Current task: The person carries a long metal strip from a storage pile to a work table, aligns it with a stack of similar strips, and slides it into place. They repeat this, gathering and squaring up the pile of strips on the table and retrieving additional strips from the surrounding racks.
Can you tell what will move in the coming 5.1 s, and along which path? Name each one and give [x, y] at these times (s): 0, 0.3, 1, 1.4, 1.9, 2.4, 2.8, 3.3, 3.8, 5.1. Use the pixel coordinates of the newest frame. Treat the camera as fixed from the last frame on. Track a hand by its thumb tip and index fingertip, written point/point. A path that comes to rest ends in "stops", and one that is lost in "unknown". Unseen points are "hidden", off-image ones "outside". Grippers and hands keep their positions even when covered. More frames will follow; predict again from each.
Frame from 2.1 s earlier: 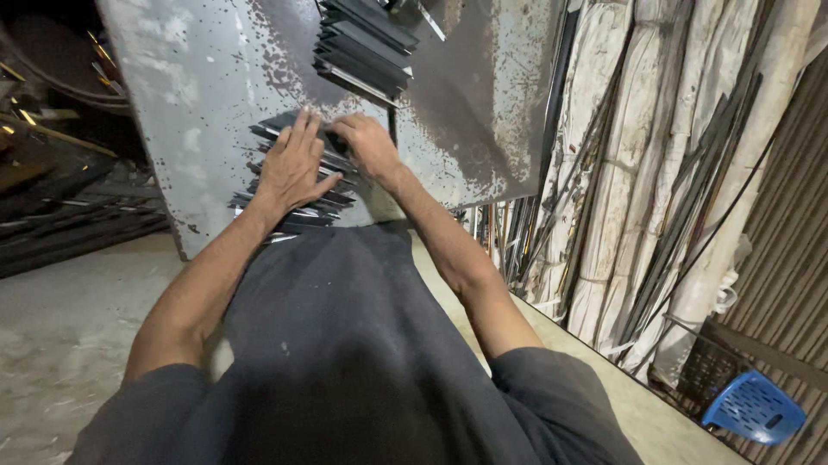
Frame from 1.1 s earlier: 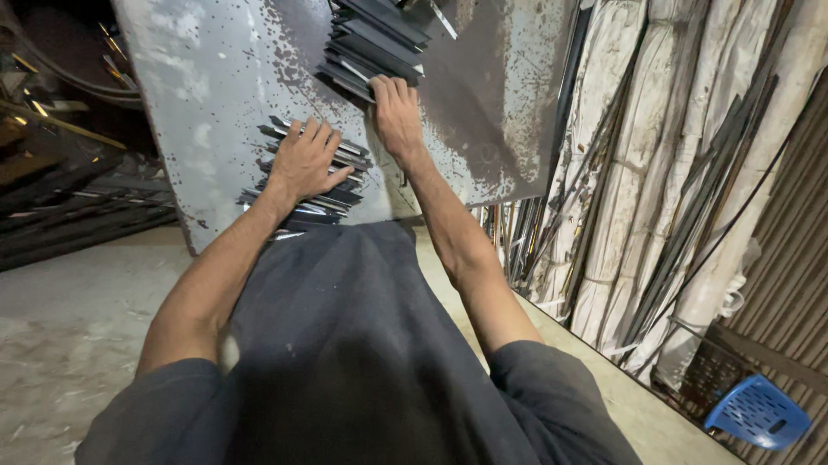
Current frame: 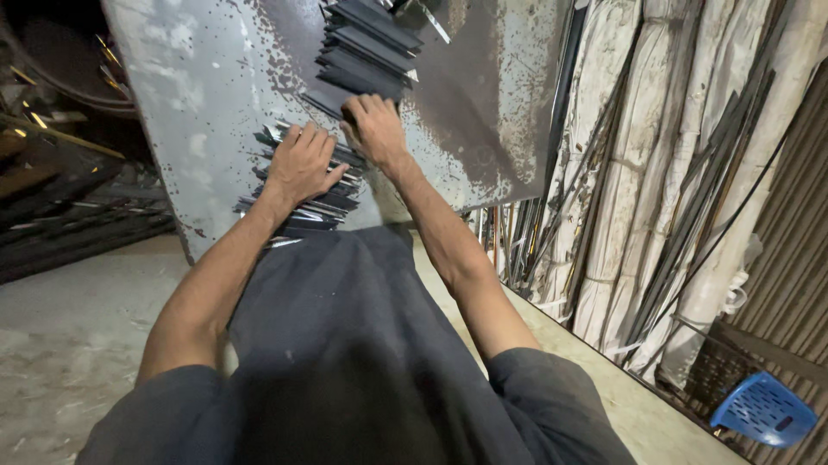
pile of short dark strips: [369, 52] [368, 52] [371, 47] [371, 44] [369, 37] [366, 58] [369, 47] [370, 33] [370, 29] [365, 36]
left hand: [346, 168]/[328, 138] [345, 168]/[330, 137] [353, 163]/[338, 129] [353, 162]/[336, 125] [352, 160]/[341, 127] [350, 162]/[337, 122] [356, 158]/[338, 116] [365, 142]/[343, 102] [359, 140]/[339, 102] [362, 132]/[340, 93]
right hand: [342, 126]/[342, 98] [352, 109]/[349, 75] [355, 102]/[358, 71] [338, 131]/[334, 118] [366, 77]/[363, 41] [332, 119]/[332, 107] [349, 97]/[348, 70] [365, 83]/[365, 54] [346, 117]/[339, 104] [352, 81]/[355, 46]

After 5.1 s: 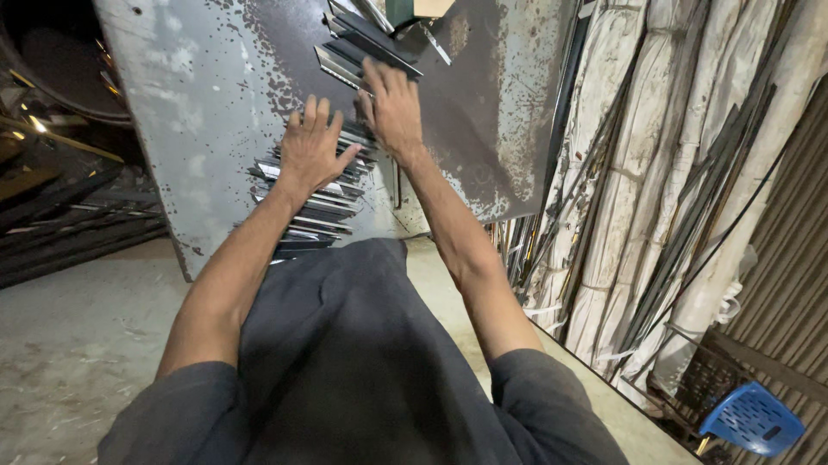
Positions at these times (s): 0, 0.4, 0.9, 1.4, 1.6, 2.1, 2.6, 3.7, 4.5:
row of short mitred strips: [308, 194] [310, 189] [315, 185] [313, 179] [310, 183] [307, 174] [306, 179] [316, 172] [316, 172]
pile of short dark strips: [366, 54] [369, 42] [360, 37] [342, 55] [324, 96] hidden hidden hidden hidden
left hand: [361, 148]/[339, 109] [359, 147]/[341, 110] [359, 149]/[344, 115] [321, 201]/[316, 183] [297, 251]/[302, 234] [309, 213]/[320, 194] [304, 243]/[312, 219] [269, 250]/[265, 248] [471, 179]/[475, 170]
right hand: [352, 98]/[356, 64] [342, 114]/[341, 95] [360, 78]/[353, 37] [326, 84]/[345, 20] [318, 124]/[327, 69] [312, 122]/[325, 77] [302, 123]/[315, 79] [495, 244]/[487, 235] [515, 258]/[503, 263]

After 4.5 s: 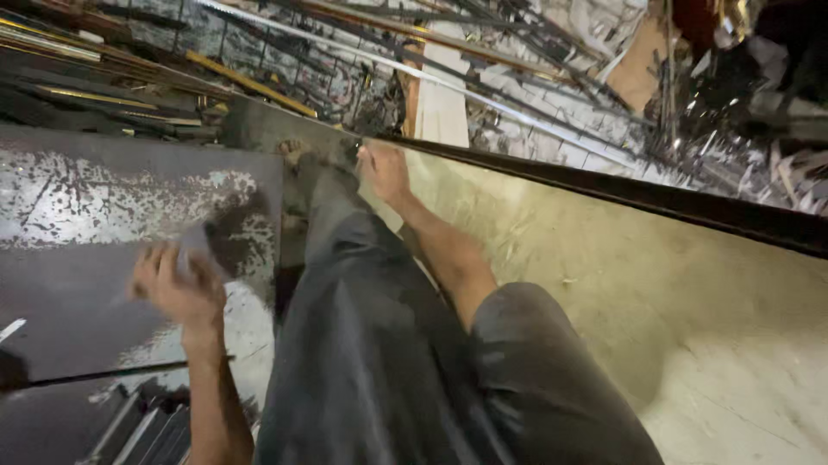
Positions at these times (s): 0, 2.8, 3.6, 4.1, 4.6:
long silver strip: [414, 71] [414, 71] outside outside [171, 139]
right hand: [356, 145]/[363, 154] [333, 72]/[331, 67] [278, 12]/outside unknown

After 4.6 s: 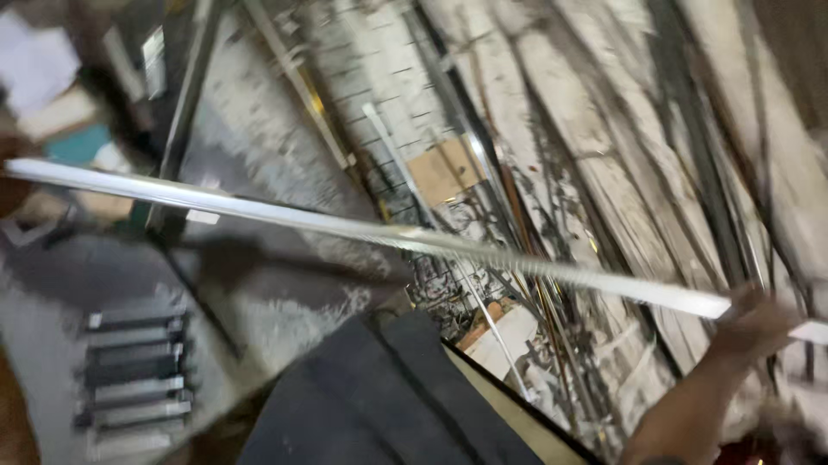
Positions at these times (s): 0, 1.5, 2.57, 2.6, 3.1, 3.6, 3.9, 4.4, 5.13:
row of short mitred strips: [133, 375] [116, 380] [149, 348] [149, 348] [137, 359] [129, 337] [126, 340] [135, 359] [125, 348]
long silver strip: [408, 238] [402, 308] [396, 274] [393, 269] [372, 290] [315, 257] [347, 276] [316, 270] [390, 300]
left hand: [67, 145]/[61, 169] [114, 327]/[94, 310] unknown
right hand: [714, 284]/[728, 291] [377, 310]/[360, 293] [376, 275]/[359, 256] [373, 273]/[356, 254] [336, 289]/[317, 271] [295, 259]/[278, 240] [283, 271]/[266, 251] [267, 272]/[249, 252] [333, 286]/[321, 268]

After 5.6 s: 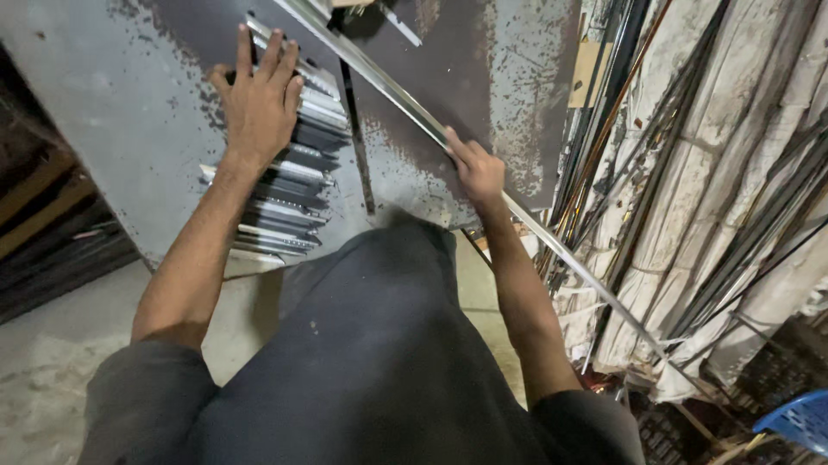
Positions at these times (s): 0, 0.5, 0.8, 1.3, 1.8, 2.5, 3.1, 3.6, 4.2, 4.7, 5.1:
row of short mitred strips: [282, 161] [282, 142] [274, 143] [286, 177] [274, 131] [280, 158] [276, 155] [279, 146] [280, 156] [275, 125] [274, 137]
long silver strip: [505, 200] [496, 157] [520, 197] [453, 150] [496, 165] [466, 142] [467, 168] [463, 131] [448, 134] [500, 155] [455, 140]
left hand: [299, 78]/[293, 44] [302, 14]/[294, 3] [289, 58]/[286, 40] [300, 58]/[296, 22] [288, 34]/[285, 5] [296, 24]/outside [297, 67]/[287, 42] [286, 12]/outside [298, 55]/[288, 18] [288, 17]/outside [297, 48]/[289, 18]
right hand: [448, 149]/[447, 127] [439, 111]/[442, 88] [440, 139]/[444, 114] [366, 92]/[366, 67] [464, 142]/[470, 119] [441, 136]/[447, 114] [423, 132]/[426, 108] [455, 134]/[461, 111] [402, 108]/[408, 83] [459, 130]/[468, 106] [419, 119]/[422, 92]

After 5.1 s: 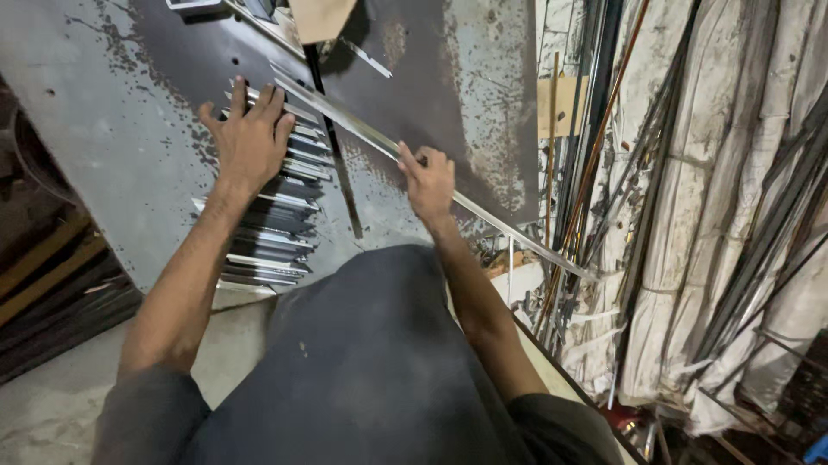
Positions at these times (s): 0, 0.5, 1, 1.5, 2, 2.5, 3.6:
row of short mitred strips: [269, 191] [279, 206] [273, 188] [278, 200] [281, 190] [277, 206] [277, 206]
long silver strip: [433, 181] [462, 188] [430, 168] [464, 192] [467, 194] [442, 171] [488, 202]
left hand: [286, 115]/[279, 91] [280, 88]/[274, 61] [278, 106]/[272, 86] [285, 89]/[278, 68] [292, 104]/[281, 79] [281, 86]/[275, 62] [272, 99]/[265, 82]
right hand: [399, 165]/[399, 142] [435, 183]/[437, 160] [397, 155]/[396, 131] [434, 179]/[437, 155] [403, 159]/[403, 135] [430, 176]/[433, 150] [423, 168]/[432, 153]

